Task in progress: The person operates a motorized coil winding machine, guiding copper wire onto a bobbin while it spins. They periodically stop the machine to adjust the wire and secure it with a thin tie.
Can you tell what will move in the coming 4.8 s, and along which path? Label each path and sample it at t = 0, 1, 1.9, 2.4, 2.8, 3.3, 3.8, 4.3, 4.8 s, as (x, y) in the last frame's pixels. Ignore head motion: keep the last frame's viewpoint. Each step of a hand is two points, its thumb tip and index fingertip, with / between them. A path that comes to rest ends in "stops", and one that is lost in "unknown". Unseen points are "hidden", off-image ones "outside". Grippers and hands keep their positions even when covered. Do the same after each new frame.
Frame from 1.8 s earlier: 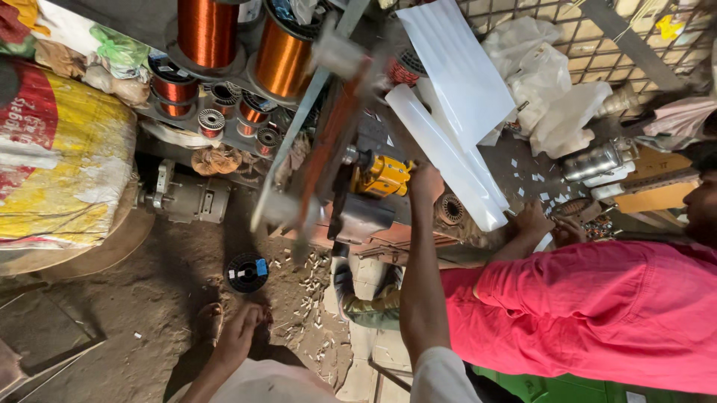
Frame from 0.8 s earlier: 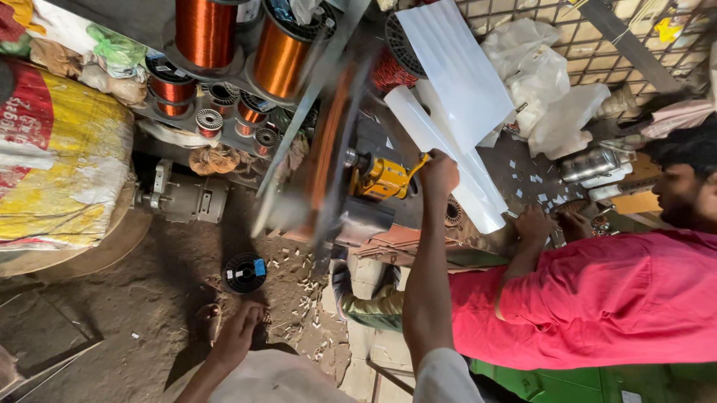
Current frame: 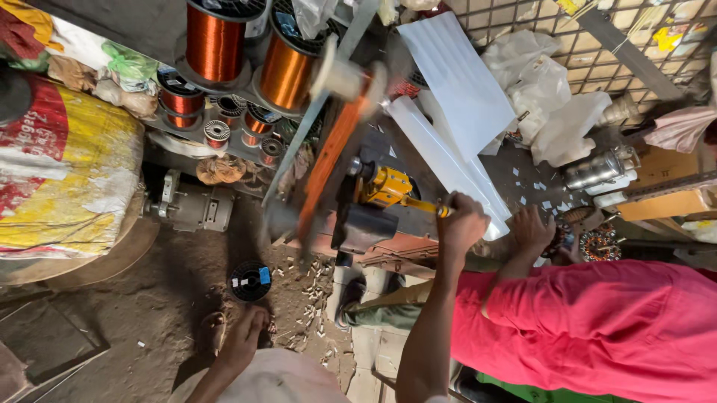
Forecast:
yellow crank handle: (427, 206) (416, 208) (401, 193) (420, 208) (421, 171) (399, 191) (422, 211) (418, 169) (400, 196)
two-bobbin winding frame with copper coil: (334, 154) (333, 139) (334, 144) (345, 155) (331, 160) (337, 164) (329, 152) (332, 152) (331, 137)
left hand: (261, 315)/(263, 318) (260, 315)/(263, 317) (257, 315)/(261, 318) (258, 311)/(261, 312) (258, 310)/(261, 315) (258, 319)/(258, 322) (265, 301)/(268, 300) (265, 303)/(268, 305) (266, 306)/(269, 309)
right hand: (449, 196)/(448, 204) (428, 211)/(431, 219) (405, 204)/(403, 204) (443, 199)/(442, 212) (429, 158)/(433, 159) (401, 204)/(398, 200) (448, 179)/(451, 178) (424, 162)/(429, 162) (406, 215)/(403, 212)

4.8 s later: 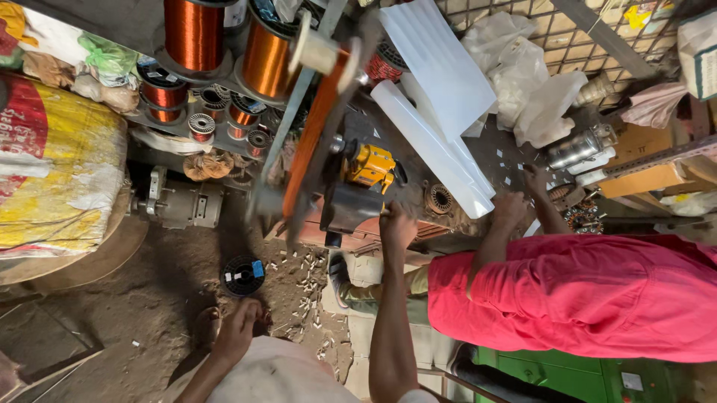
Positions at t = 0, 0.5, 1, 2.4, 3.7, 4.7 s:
yellow crank handle: (385, 193) (412, 194) (404, 170) (418, 185) (391, 202) (385, 194)
two-bobbin winding frame with copper coil: (314, 137) (316, 141) (318, 159) (320, 148) (315, 153) (311, 164)
left hand: (255, 308)/(259, 311) (254, 302)/(259, 304) (256, 304)/(259, 306) (263, 290)/(266, 293) (269, 272)/(271, 276) (265, 271)/(269, 276)
right hand: (391, 211)/(389, 209) (440, 176)/(434, 192) (413, 161)/(416, 160) (438, 162)/(440, 175) (382, 202)/(390, 198) (386, 221)/(387, 200)

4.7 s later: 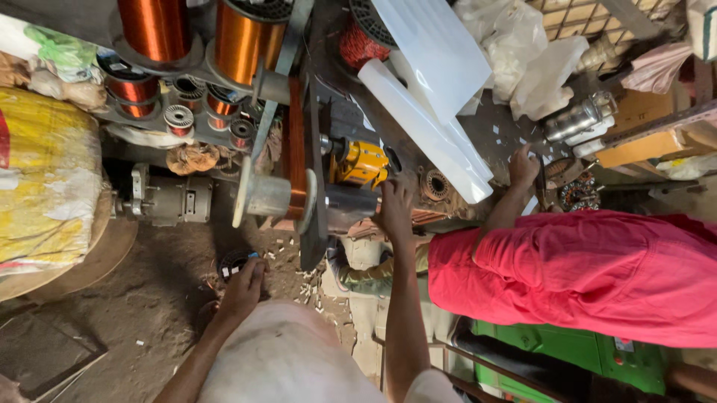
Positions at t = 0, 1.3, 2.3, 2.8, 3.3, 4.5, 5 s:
two-bobbin winding frame with copper coil: (303, 151) (326, 130) (314, 132) (322, 125) (319, 118) (316, 119) (306, 128)
left hand: (262, 265)/(266, 269) (264, 200)/(272, 189) (267, 220)/(277, 225) (276, 48)/(278, 64) (280, 190)/(290, 198) (268, 212)/(274, 220) (279, 44)/(287, 53)
right hand: (382, 207)/(383, 186) (355, 130)/(361, 89) (339, 136)/(353, 90) (328, 128)/(348, 91) (334, 132)/(348, 88) (336, 123)/(346, 78) (311, 137)/(333, 92)

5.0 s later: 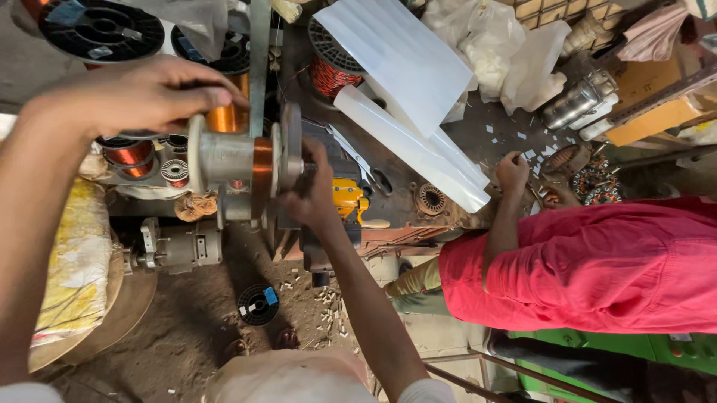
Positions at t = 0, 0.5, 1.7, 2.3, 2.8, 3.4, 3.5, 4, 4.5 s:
two-bobbin winding frame with copper coil: (272, 185) (263, 208) (271, 184) (247, 194) (236, 202) (257, 190) (256, 188) (269, 191) (282, 195)
thin white tie wire: hidden hidden hidden (308, 111) (308, 111) (292, 104) (294, 89) (403, 156) (283, 113)
left hand: (226, 109)/(239, 112) (246, 377)/(256, 342) (250, 245)/(259, 229) (232, 266)/(234, 254) (220, 278)/(227, 264) (243, 254)/(245, 248) (244, 254)/(245, 245) (258, 255)/(258, 238) (270, 249)/(270, 236)
right hand: (278, 195)/(295, 141) (271, 280)/(289, 245) (258, 341)/(247, 334) (382, 230)/(380, 210) (363, 157)/(360, 152) (312, 119)/(316, 114) (321, 112)/(324, 111) (418, 172)/(401, 157) (324, 210)/(317, 194)

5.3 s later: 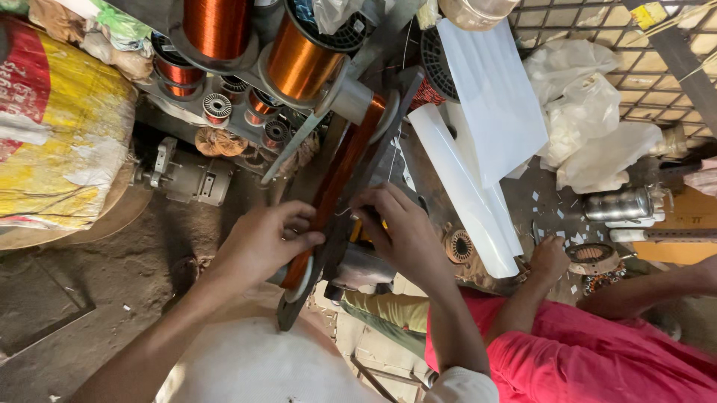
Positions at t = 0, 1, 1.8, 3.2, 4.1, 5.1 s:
two-bobbin winding frame with copper coil: (342, 190) (345, 189) (358, 182) stops
thin white tie wire: (394, 151) (403, 147) (419, 137) (405, 140) (402, 158) (401, 158)
left hand: (319, 242)/(311, 218) (316, 210)/(320, 195) (355, 207)/(357, 190) (336, 204)/(334, 194) (330, 205)/(331, 199) (344, 193)/(343, 181)
right hand: (358, 216)/(357, 202) (349, 216)/(354, 201) (363, 217)/(370, 195) (357, 202)/(351, 173) (344, 213)/(344, 190) (358, 194)/(372, 181)

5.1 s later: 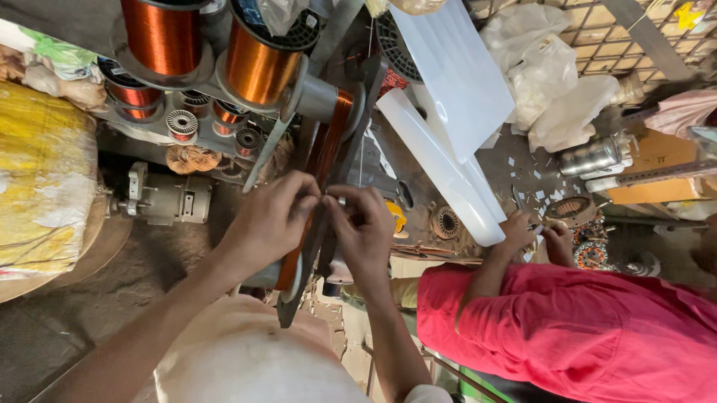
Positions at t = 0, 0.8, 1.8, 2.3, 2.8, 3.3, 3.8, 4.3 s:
thin white tie wire: (362, 157) (346, 168) (305, 203) (272, 195) (289, 205) (284, 204) (286, 202) hidden
black-handled scissors: (390, 171) (390, 171) (390, 171) (371, 164) (454, 265) (270, 284) (253, 266) (431, 288)
left hand: (313, 199)/(310, 187) (319, 217)/(315, 201) (291, 226)/(294, 214) (247, 226)/(247, 217) (257, 228)/(250, 218) (252, 226)/(243, 221) (244, 232)/(236, 226) (380, 221)/(383, 213)
right hand: (328, 198)/(340, 183) (331, 206)/(329, 199) (420, 175)/(425, 167) (379, 189)/(382, 182) (414, 292)/(415, 267) (268, 359)/(241, 309) (234, 329)/(230, 279) (389, 347)/(404, 276)

